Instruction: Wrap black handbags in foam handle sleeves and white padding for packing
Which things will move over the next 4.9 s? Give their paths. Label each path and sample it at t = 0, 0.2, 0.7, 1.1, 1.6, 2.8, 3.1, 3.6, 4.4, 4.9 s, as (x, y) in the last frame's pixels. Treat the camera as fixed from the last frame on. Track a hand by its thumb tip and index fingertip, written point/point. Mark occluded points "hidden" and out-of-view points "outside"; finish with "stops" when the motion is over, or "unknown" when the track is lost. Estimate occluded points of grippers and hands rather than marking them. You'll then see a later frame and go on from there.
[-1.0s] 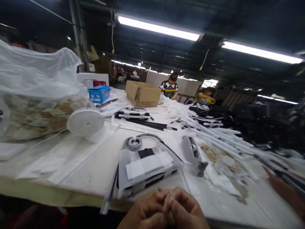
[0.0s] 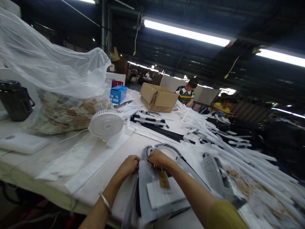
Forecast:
brown hang tag in clear sleeve: (163, 180) (163, 178) (163, 174) (156, 165) (149, 162) (147, 162) (136, 165) (135, 164) (132, 162) (128, 165)
left hand: (136, 166)/(141, 166) (139, 167)/(143, 165) (138, 162)/(139, 163) (139, 161)/(137, 164) (139, 157)/(135, 161) (137, 155)/(135, 161) (137, 155)/(136, 160) (139, 155)/(139, 157) (131, 161)/(132, 162) (125, 166)/(126, 169)

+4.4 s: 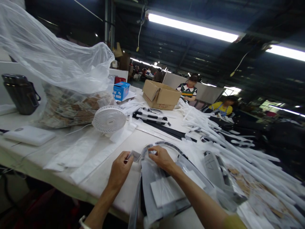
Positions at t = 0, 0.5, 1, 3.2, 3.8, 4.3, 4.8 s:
black handbag wrapped in white padding: (169, 188) (169, 188) (169, 190) (185, 182) (167, 183) (164, 178) (164, 179)
brown hang tag in clear sleeve: (134, 156) (130, 160) (129, 177) hidden (133, 161) hidden hidden
left hand: (134, 156)/(134, 157) (128, 160)/(129, 163) (130, 180)/(132, 177) unknown
right hand: (150, 156)/(146, 151) (144, 159)/(141, 159) (178, 169)/(173, 165) (211, 190)/(211, 164) (186, 180)/(183, 167) (189, 158)/(189, 160) (187, 161)/(187, 165)

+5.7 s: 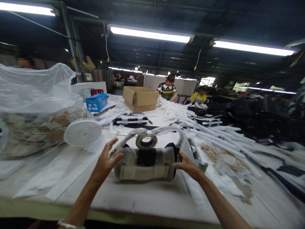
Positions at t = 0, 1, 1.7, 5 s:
black handbag wrapped in white padding: (145, 164) (146, 164) (148, 164) (133, 114)
left hand: (122, 152)/(117, 140) (122, 162)/(121, 151) (119, 173)/(114, 168) unknown
right hand: (173, 164)/(170, 150) (172, 164)/(168, 152) (171, 171)/(172, 158) (136, 112)/(137, 115)

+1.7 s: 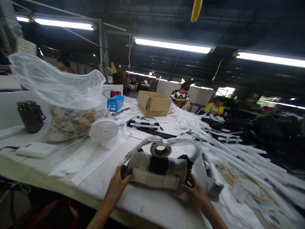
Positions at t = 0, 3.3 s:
black handbag wrapped in white padding: (158, 170) (146, 118)
right hand: (182, 183)/(183, 170) (149, 116)/(150, 120)

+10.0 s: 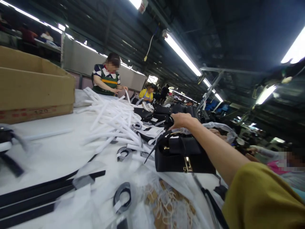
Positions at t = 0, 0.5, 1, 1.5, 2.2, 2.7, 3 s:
black handbag with gold clasp: (183, 156) outside hidden hidden hidden hidden hidden
right hand: (164, 127)/(168, 119) (243, 182)/(211, 144) unknown

